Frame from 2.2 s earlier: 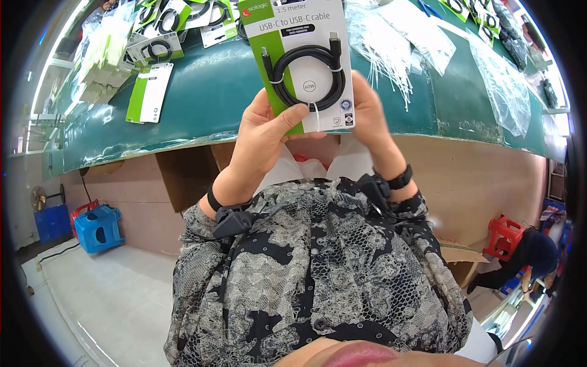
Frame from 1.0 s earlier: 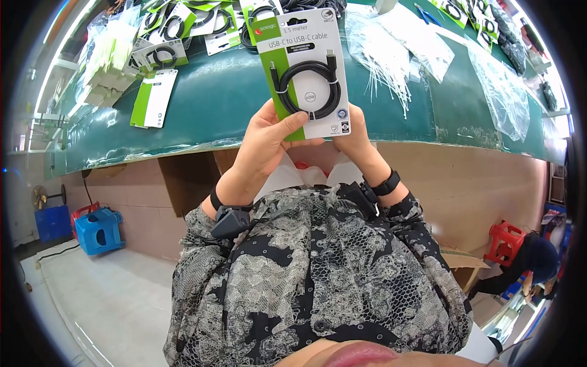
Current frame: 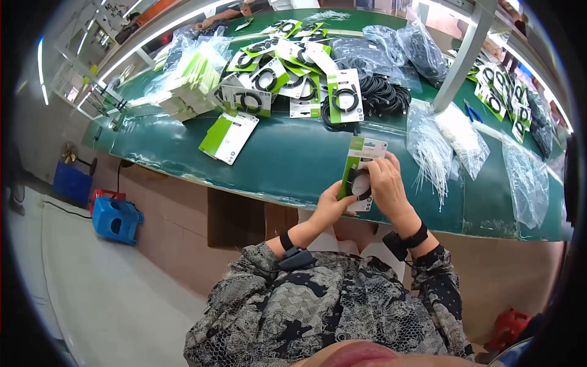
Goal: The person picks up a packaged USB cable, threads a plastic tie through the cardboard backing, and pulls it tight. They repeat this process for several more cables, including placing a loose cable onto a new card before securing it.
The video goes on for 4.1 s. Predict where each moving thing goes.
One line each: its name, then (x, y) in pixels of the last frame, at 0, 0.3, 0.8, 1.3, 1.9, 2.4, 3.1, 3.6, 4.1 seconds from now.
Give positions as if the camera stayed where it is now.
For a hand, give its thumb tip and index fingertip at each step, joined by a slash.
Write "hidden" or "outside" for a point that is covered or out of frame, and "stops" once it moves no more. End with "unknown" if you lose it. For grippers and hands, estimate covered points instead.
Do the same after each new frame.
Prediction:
packaged USB cable on green-white card: (363, 172) (365, 157) (358, 70) (366, 87) (385, 101) (368, 100) (325, 89) (330, 63) (330, 63)
coiled black USB cable: hidden hidden hidden hidden hidden hidden (331, 114) (331, 114) (340, 122)
left hand: (354, 196)/(353, 181) (351, 185)/(353, 170) (335, 104)/(338, 99) (352, 110)/(354, 108) (369, 96)/(366, 82) (332, 102)/(319, 81) (299, 94)/(302, 90) (324, 93)/(316, 71) (337, 133)/(341, 98)
right hand: (372, 176)/(369, 165) (374, 149)/(375, 140) (414, 153)/(399, 150) (387, 178)/(382, 175) (382, 177)/(376, 176) (384, 177)/(379, 175) (391, 177)/(386, 176) (392, 175)/(386, 173) (390, 169)/(385, 167)

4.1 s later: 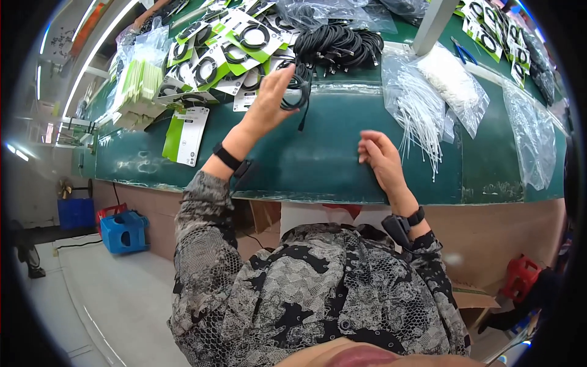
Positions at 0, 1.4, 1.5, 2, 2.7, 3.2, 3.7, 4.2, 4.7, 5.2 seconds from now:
packaged USB cable on green-white card: (251, 37) (251, 37) (251, 37) (269, 20) (268, 33) stops
packaged USB cable on green-white card: (235, 52) (235, 52) (235, 52) (230, 34) (238, 48) stops
coiled black USB cable: (293, 92) (313, 96) (312, 96) (313, 98) (311, 96) (304, 92) (311, 91) (352, 183) (318, 198) (328, 185)
left hand: (295, 103)/(288, 63) (272, 85)/(277, 85) (270, 77)/(276, 76) (258, 29)/(261, 27) (256, 181)/(333, 259) unknown
right hand: (366, 137)/(360, 135) (320, 95)/(316, 99) (319, 99)/(316, 103) (318, 102)/(315, 107) (317, 99)/(313, 104) (309, 98)/(306, 102) (316, 97)/(313, 100) (359, 185)/(356, 186) (329, 198)/(327, 191) (339, 191)/(331, 180)

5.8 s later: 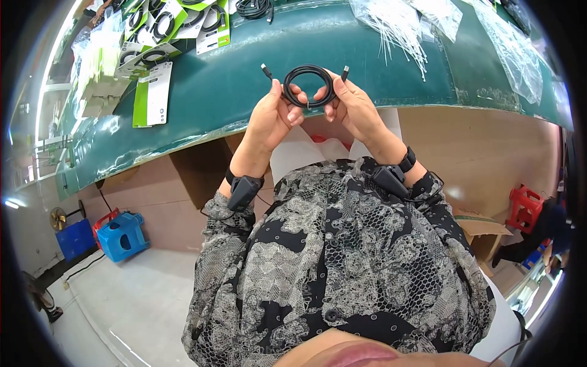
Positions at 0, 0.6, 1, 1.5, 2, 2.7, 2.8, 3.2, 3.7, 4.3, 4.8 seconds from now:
coiled black USB cable: (308, 87) (301, 90) (312, 93) (311, 95) (317, 95) (299, 80) (281, 88) (287, 80) (291, 63) (331, 31) (313, 63)
green-white backing card: (152, 95) (152, 95) (152, 95) (152, 95) (152, 95) (163, 83) (149, 110) (138, 100) (279, 64) (310, 41) (299, 68)
green-white backing card: hidden hidden hidden hidden hidden hidden hidden (156, 96) (175, 103) stops
left hand: (277, 81)/(294, 90) (274, 87)/(287, 95) (282, 87)/(299, 92) (271, 87)/(292, 91) (282, 81)/(300, 93) (165, 93)/(147, 88) (151, 120)/(137, 119) (127, 114)/(122, 115) (256, 81)/(252, 79) (296, 76)/(290, 47) (305, 70)/(302, 63)
right hand: (342, 75)/(319, 72) (343, 79)/(315, 81) (333, 86)/(318, 84) (335, 91)/(319, 88) (339, 89)/(322, 89) (319, 70)/(306, 76) (302, 74)/(289, 80) (303, 76)/(291, 78) (301, 69)/(297, 69) (345, 41)/(341, 42) (337, 75)/(334, 73)

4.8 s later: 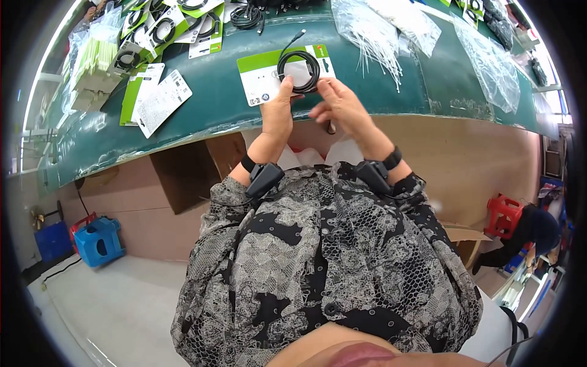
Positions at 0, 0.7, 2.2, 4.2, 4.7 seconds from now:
coiled black USB cable: (298, 72) (304, 82) (312, 95) (302, 85) (297, 88)
green-white backing card: (285, 74) (296, 84) (310, 98) (293, 91) (303, 93)
left hand: (290, 77)/(288, 71) (296, 88)/(294, 78) (297, 93)/(303, 93) (298, 111)/(296, 95) (293, 104)/(291, 93)
right hand: (319, 83)/(316, 81) (328, 101)/(317, 82) (331, 93)/(327, 86) (315, 110)/(308, 100) (313, 112)/(306, 98)

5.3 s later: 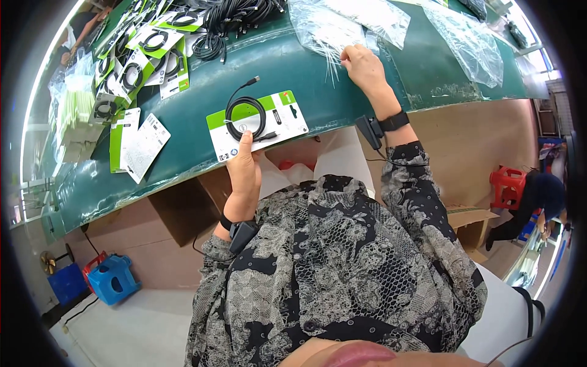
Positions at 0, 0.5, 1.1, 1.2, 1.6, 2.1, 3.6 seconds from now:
coiled black USB cable: (246, 119) (247, 94) (252, 93) (254, 90) (266, 90) (242, 91) (248, 87)
green-white backing card: (257, 125) (266, 96) (275, 94) (276, 92) (282, 96) (258, 95) (251, 94)
white plastic zip tie: (338, 62) (330, 94) (286, 123) (285, 119) hidden hidden (257, 113)
left hand: (247, 133)/(238, 122) (244, 108)/(247, 100) (248, 106)/(253, 109) (250, 104)/(255, 106) (262, 108)/(267, 100) (246, 108)/(253, 102) (248, 109)/(239, 97)
right hand: (345, 59)/(346, 56) (346, 92)/(344, 90) (296, 125)/(298, 122) (293, 122)/(298, 119) (293, 115)/(288, 99) (276, 117)/(269, 99) (269, 116)/(266, 115)

